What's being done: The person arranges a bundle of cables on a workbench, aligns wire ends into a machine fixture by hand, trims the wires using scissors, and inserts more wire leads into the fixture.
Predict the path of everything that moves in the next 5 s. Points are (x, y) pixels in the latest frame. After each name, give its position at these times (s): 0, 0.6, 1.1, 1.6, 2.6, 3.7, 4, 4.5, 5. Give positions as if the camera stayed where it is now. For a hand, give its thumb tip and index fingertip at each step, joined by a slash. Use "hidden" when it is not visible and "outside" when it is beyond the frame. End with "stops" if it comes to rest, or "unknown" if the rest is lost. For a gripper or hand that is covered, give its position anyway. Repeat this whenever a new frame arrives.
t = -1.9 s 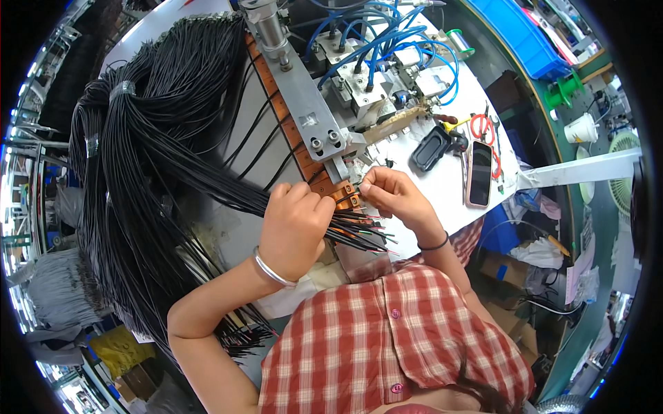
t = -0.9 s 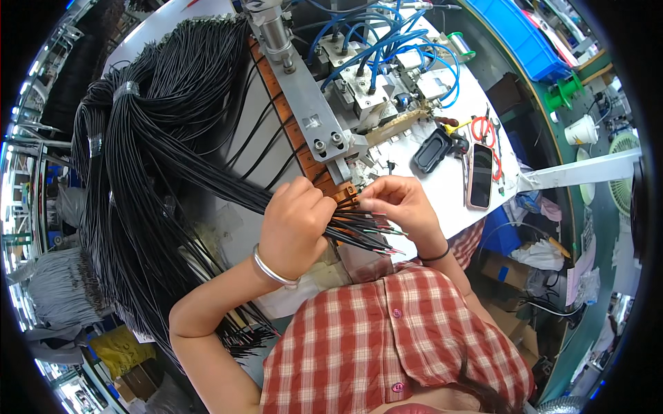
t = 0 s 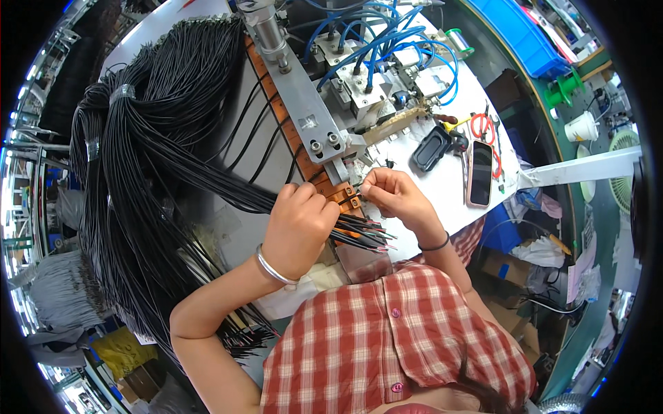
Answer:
bunch of black cables: (253, 198) (248, 199) (245, 199) (247, 200) (259, 212) (230, 195) (233, 194) (237, 193) (237, 200)
red-handled scissors: (496, 160) (496, 160) (496, 160) (496, 160) (496, 160) (496, 160) (493, 158) (488, 155) (496, 142)
smartphone in pink case: (481, 173) (481, 173) (481, 173) (481, 173) (481, 173) (481, 173) (485, 174) (471, 190) (471, 190)
left hand: (321, 219)/(324, 221) (316, 220)/(322, 216) (313, 224)/(318, 216) (314, 225)/(319, 219) (337, 250)/(341, 236) (330, 240)/(339, 227) unknown
right hand: (362, 188)/(367, 196) (366, 193)/(365, 186) (368, 197)/(361, 194) (367, 198)/(364, 201) (387, 194)/(377, 187) (492, 139)/(498, 149) (486, 152)/(490, 158) (481, 155)/(490, 157) (480, 149)/(489, 147)

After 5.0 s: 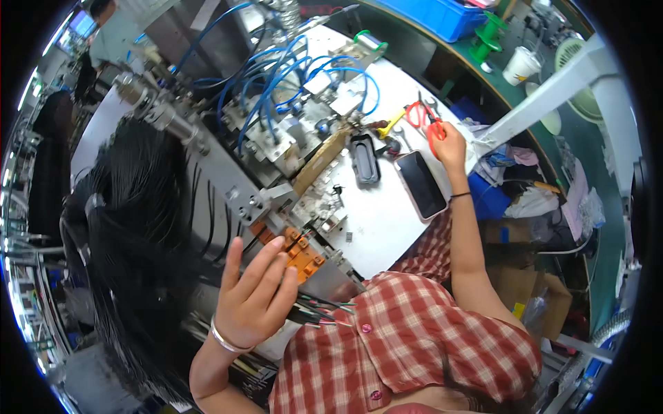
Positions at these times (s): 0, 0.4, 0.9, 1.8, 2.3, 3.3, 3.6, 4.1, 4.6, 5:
bunch of black cables: (202, 273) (205, 273) (188, 271) (191, 271) (191, 270) (176, 272) (177, 272) (173, 269) (176, 272) (214, 281)
red-handled scissors: (435, 126) (315, 243) (273, 272) (273, 272) (273, 270) (271, 263) (273, 263) (277, 257) (286, 249) (305, 252)
left hand: (292, 282)/(291, 270) (292, 321)/(284, 316) (260, 350)/(251, 338) (255, 345)/(251, 334) (257, 344)/(255, 336) (239, 338)/(239, 336) (241, 338)/(236, 334) (237, 326)/(241, 330) (253, 327)/(249, 332) (286, 299)/(286, 298)
right hand: (429, 136)/(437, 131) (322, 246)/(331, 214) (280, 285)/(286, 244) (278, 284)/(283, 248) (278, 276)/(282, 243) (280, 270)/(292, 238) (279, 279)/(294, 239) (284, 278)/(299, 238) (297, 276)/(310, 233) (310, 303)/(317, 238)

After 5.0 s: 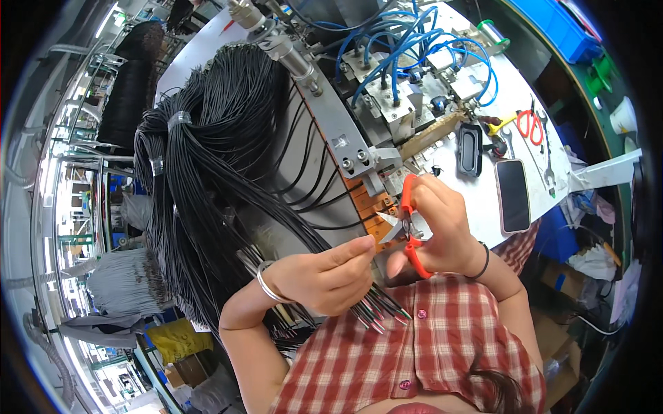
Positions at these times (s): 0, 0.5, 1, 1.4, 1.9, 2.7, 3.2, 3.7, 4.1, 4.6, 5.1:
bunch of black cables: (290, 223) (299, 227) (295, 227) (254, 196) (243, 195) (242, 192) (239, 188) (234, 189) (232, 189) stops
red-handled scissors: (407, 225) (408, 233) (403, 229) (391, 232) (334, 235) (320, 226) (327, 220) (333, 218) (338, 217) (345, 218) (381, 203)
left hand: (356, 262)/(356, 261) (361, 264)/(357, 259) (362, 270)/(357, 267) (295, 280)/(292, 278) (242, 281)/(253, 277) (247, 273)/(253, 274) (248, 266)/(257, 270) (237, 266)/(253, 271) (238, 266)/(254, 270) (243, 264)/(258, 270) (236, 271)/(250, 271)
right hand: (379, 275)/(410, 213) (382, 261)/(414, 216) (380, 255)/(412, 211) (365, 263)/(396, 212) (321, 262)/(354, 218) (319, 237)/(340, 204) (324, 232)/(348, 204) (325, 225)/(351, 204) (330, 226)/(356, 202) (328, 239)/(363, 206) (345, 251)/(379, 202)

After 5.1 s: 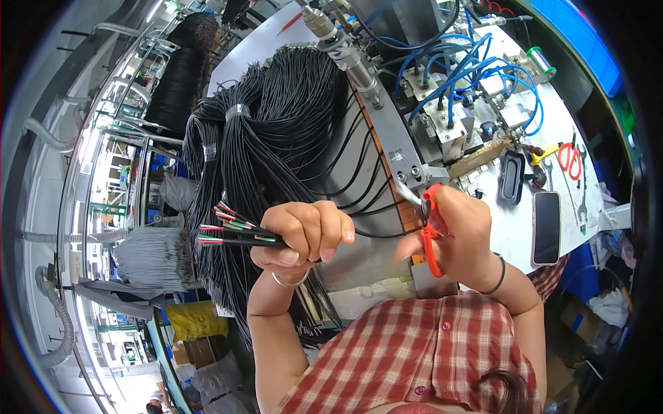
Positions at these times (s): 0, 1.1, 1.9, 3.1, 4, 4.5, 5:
bunch of black cables: (292, 189) (297, 196) (303, 203) (299, 194) (304, 208) (300, 202) (292, 201)
red-handled scissors: (427, 218) (401, 241) (413, 242) (421, 233) (394, 256) (407, 245) (413, 238)
left hand: (287, 261)/(297, 264) (311, 274)/(311, 272) (311, 282)/(311, 284) (328, 272)/(319, 268) (304, 310)/(305, 293) (315, 296)/(309, 284) (310, 285)/(308, 275)
right hand: (388, 258)/(426, 217) (384, 261)/(424, 227) (402, 253)/(436, 229) (407, 258)/(445, 232) (378, 264)/(423, 244) (399, 243)/(439, 237) (402, 244)/(441, 227)

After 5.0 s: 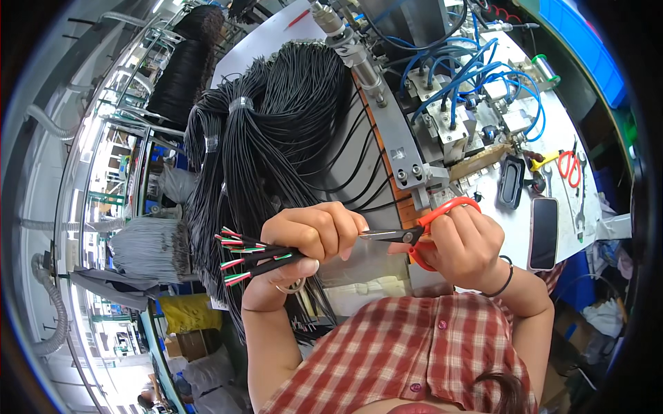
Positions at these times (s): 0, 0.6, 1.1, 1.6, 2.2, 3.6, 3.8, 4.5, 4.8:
bunch of black cables: (296, 191) (342, 212) (330, 216) (331, 193) (340, 200) (346, 208) stops
red-handled scissors: (413, 236) (568, 164) (574, 177) (570, 196) stops
left hand: (311, 276)/(308, 267) (387, 278)/(396, 272) (346, 245)/(356, 235) (383, 233)/(391, 223) (390, 238)/(408, 220) (397, 245)/(410, 236) (391, 243)/(404, 233) (393, 242)/(407, 229) (394, 243)/(402, 233)
right hand: (402, 241)/(441, 225) (562, 166)/(570, 168) (570, 186)/(574, 178) (446, 390)/(446, 388) (447, 211)/(445, 206) (447, 213)/(448, 220) (444, 215)/(447, 223) (447, 224)/(446, 223) (441, 235)/(439, 236)

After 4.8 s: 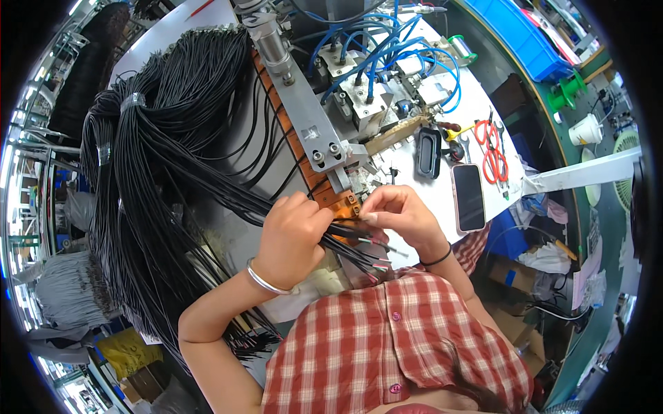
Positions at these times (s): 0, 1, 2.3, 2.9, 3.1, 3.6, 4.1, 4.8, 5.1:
right hand: (366, 217)/(363, 218) (366, 204)/(365, 201) (366, 207)/(366, 205) (364, 197)/(370, 204) (366, 195)/(371, 204) (375, 197)/(373, 196) (368, 211)/(367, 213) (365, 197)/(370, 204) (366, 199)/(367, 200)

